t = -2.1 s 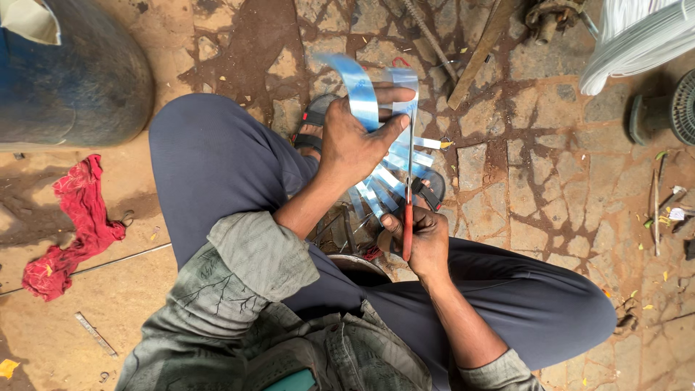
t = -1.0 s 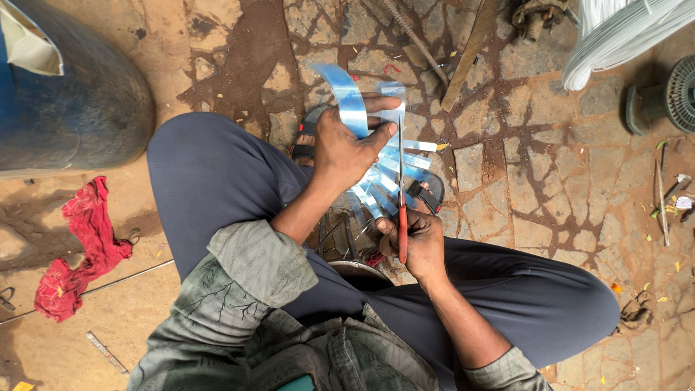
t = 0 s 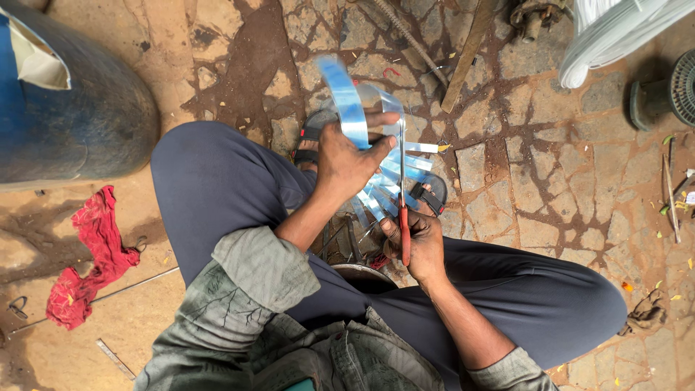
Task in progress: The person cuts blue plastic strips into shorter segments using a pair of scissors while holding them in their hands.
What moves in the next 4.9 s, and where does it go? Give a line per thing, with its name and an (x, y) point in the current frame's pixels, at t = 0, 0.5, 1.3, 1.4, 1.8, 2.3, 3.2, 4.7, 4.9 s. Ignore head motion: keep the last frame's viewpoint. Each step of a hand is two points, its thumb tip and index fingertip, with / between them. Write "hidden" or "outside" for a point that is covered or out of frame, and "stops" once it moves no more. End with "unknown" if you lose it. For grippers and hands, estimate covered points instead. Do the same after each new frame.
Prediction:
red-handled scissors: (403, 199) (403, 194) (405, 194) (403, 197) (404, 197) (404, 201) (404, 200) (411, 154) (380, 147)
blue plastic strip: (347, 103) (350, 122) (353, 120) (351, 119) (351, 125) (352, 112) (349, 100) (279, 87) (242, 91)
translucent blue plastic strip: (391, 115) (399, 126) (394, 123) (391, 127) (392, 127) (395, 119) (395, 131) (395, 212) hidden
left hand: (391, 139)/(393, 117) (393, 151)/(394, 129) (392, 152)/(394, 130) (393, 141)/(394, 120) (392, 147)/(394, 123) (392, 141)/(394, 116) (391, 143)/(392, 119) (332, 82)/(325, 66) (255, 70)/(286, 63)
right hand: (383, 223)/(395, 240) (382, 221)/(394, 238) (382, 220)/(396, 239) (381, 222)/(395, 241) (382, 222)/(398, 242) (382, 224)/(397, 243) (383, 223)/(395, 239) (398, 164)/(397, 159) (379, 172)/(375, 167)

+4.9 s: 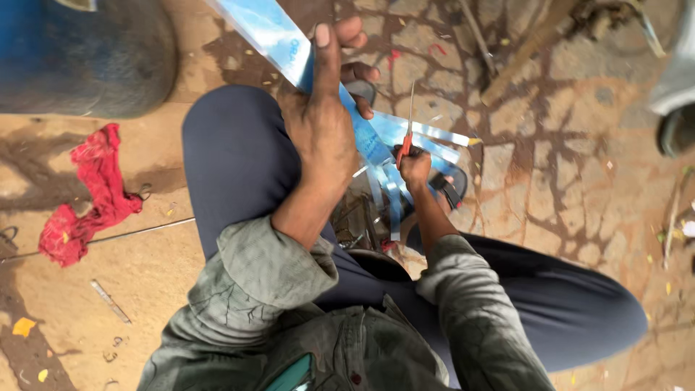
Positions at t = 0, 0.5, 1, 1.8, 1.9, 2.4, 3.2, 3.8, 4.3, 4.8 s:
red-handled scissors: (409, 133) (396, 145) (391, 133) (566, 121) (571, 152) (497, 219) (457, 220) (429, 225) (433, 225) (437, 226)
blue plastic strip: (295, 60) (265, 66) (283, 59) (456, 100) (439, 115) (411, 151) (397, 113) (397, 122) (400, 124) (406, 124)
translucent blue plastic strip: hidden hidden hidden (539, 107) (524, 131) (497, 167) (443, 142) (440, 145) (444, 147) (446, 150)
left hand: (320, 39)/(354, 33) (277, 52)/(330, 54) (297, 54)/(354, 60) (472, 159)/(463, 151) (471, 178)/(447, 170) (462, 195)/(448, 160) (442, 161)/(445, 131) (440, 165)/(445, 132) (441, 171)/(448, 138) (444, 180)/(452, 146)
right hand: (402, 158)/(399, 153) (386, 152)/(383, 148) (386, 153)/(388, 150) (512, 125)/(515, 117) (508, 153)/(514, 149) (472, 221)/(470, 216) (423, 243)/(418, 235) (402, 252)/(404, 249) (404, 251)/(409, 252) (408, 250)/(417, 260)

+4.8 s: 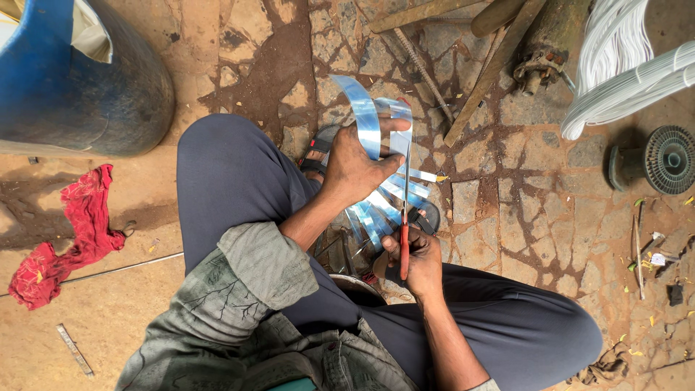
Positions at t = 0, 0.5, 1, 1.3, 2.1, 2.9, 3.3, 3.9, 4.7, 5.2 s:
blue plastic strip: (365, 113) (369, 118) (365, 117) (367, 125) (377, 131) (376, 133) (374, 105) (375, 126) (376, 133) (370, 108)
translucent blue plastic strip: (400, 133) (403, 133) (403, 134) (401, 137) (409, 149) (413, 140) (406, 137) (409, 145) (409, 149) (401, 139)
left hand: (402, 159)/(403, 128) (403, 161)/(407, 129) (404, 161)/(406, 129) (403, 163)/(406, 131) (410, 176)/(415, 145) (411, 167)/(415, 148) (405, 159)/(413, 135) (407, 175)/(412, 148) (407, 172)/(412, 150) (405, 153)/(409, 133)

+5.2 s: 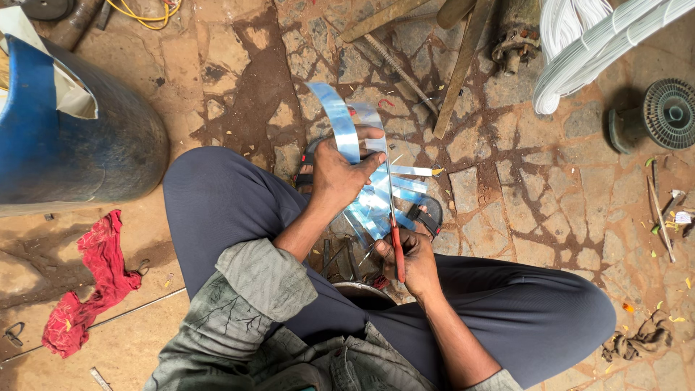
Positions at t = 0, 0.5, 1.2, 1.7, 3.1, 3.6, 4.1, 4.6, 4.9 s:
blue plastic strip: (341, 121) (344, 135) (350, 146) (345, 124) (347, 145) (348, 135) (347, 142) (349, 146) (354, 144)
translucent blue plastic strip: (375, 144) (380, 146) (385, 153) (383, 147) (382, 144) (388, 150) (387, 159) (388, 163) (391, 169)
left hand: (382, 157)/(382, 137) (382, 168)/(383, 147) (388, 179)/(387, 158) (385, 162)/(387, 141) (387, 169)/(386, 147) (384, 162)/(385, 141) (387, 172)/(387, 147) (387, 179)/(389, 151) (391, 186)/(393, 156)

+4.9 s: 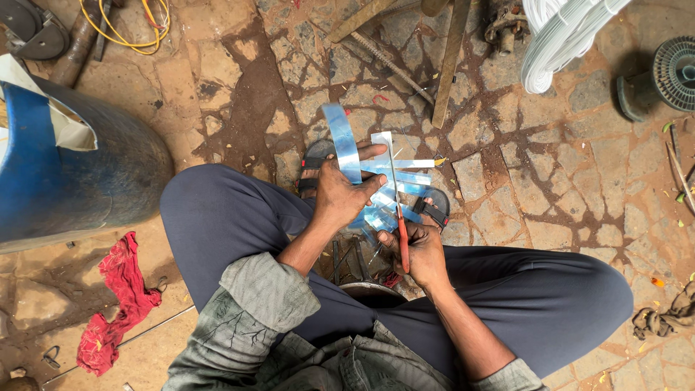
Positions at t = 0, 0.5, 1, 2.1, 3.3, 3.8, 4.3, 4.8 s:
red-handled scissors: (400, 211) (402, 210) (412, 211) (358, 162) (425, 167) (399, 210) stops
blue plastic strip: (343, 142) (351, 152) (356, 157) (274, 108) (325, 122) (323, 96) (325, 102) (326, 95)
translucent blue plastic strip: (383, 163) (387, 175) (391, 183) hidden hidden hidden hidden hidden
translucent blue plastic strip: hidden hidden hidden hidden (372, 170) (372, 127) stops
left hand: (385, 180)/(384, 150) (387, 192)/(389, 157) (393, 198)/(393, 162) (261, 96)/(306, 96) (369, 151)/(373, 148) (380, 149)/(379, 134) (379, 155)/(376, 135) (376, 158)/(376, 137)
right hand: (382, 235)/(397, 251) (382, 233)/(394, 251) (388, 226)/(400, 245) (358, 171)/(362, 173) (395, 200)/(406, 189) (383, 237)/(386, 239) stops

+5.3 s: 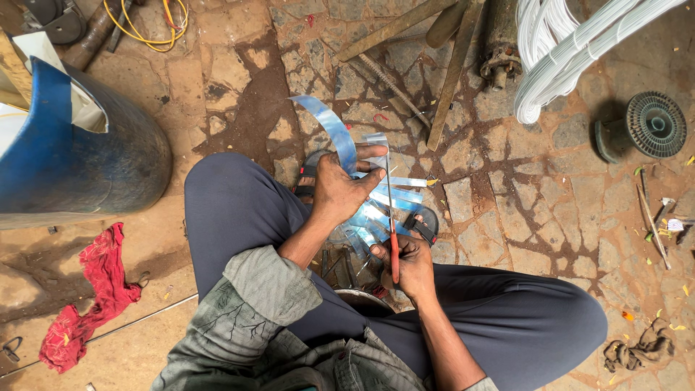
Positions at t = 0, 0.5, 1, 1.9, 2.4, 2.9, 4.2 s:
blue plastic strip: (336, 128) (349, 118) (347, 114) (346, 135) (349, 131) (349, 132) (350, 146)
translucent blue plastic strip: (377, 147) (386, 146) (389, 144) (386, 142) (389, 134) (392, 143) (386, 187)
left hand: (381, 175)/(382, 152) (388, 190)/(391, 152) (388, 171)/(390, 145) (387, 171)/(387, 149) (391, 184)/(391, 161) (392, 177)/(391, 155) (389, 177)/(388, 155)

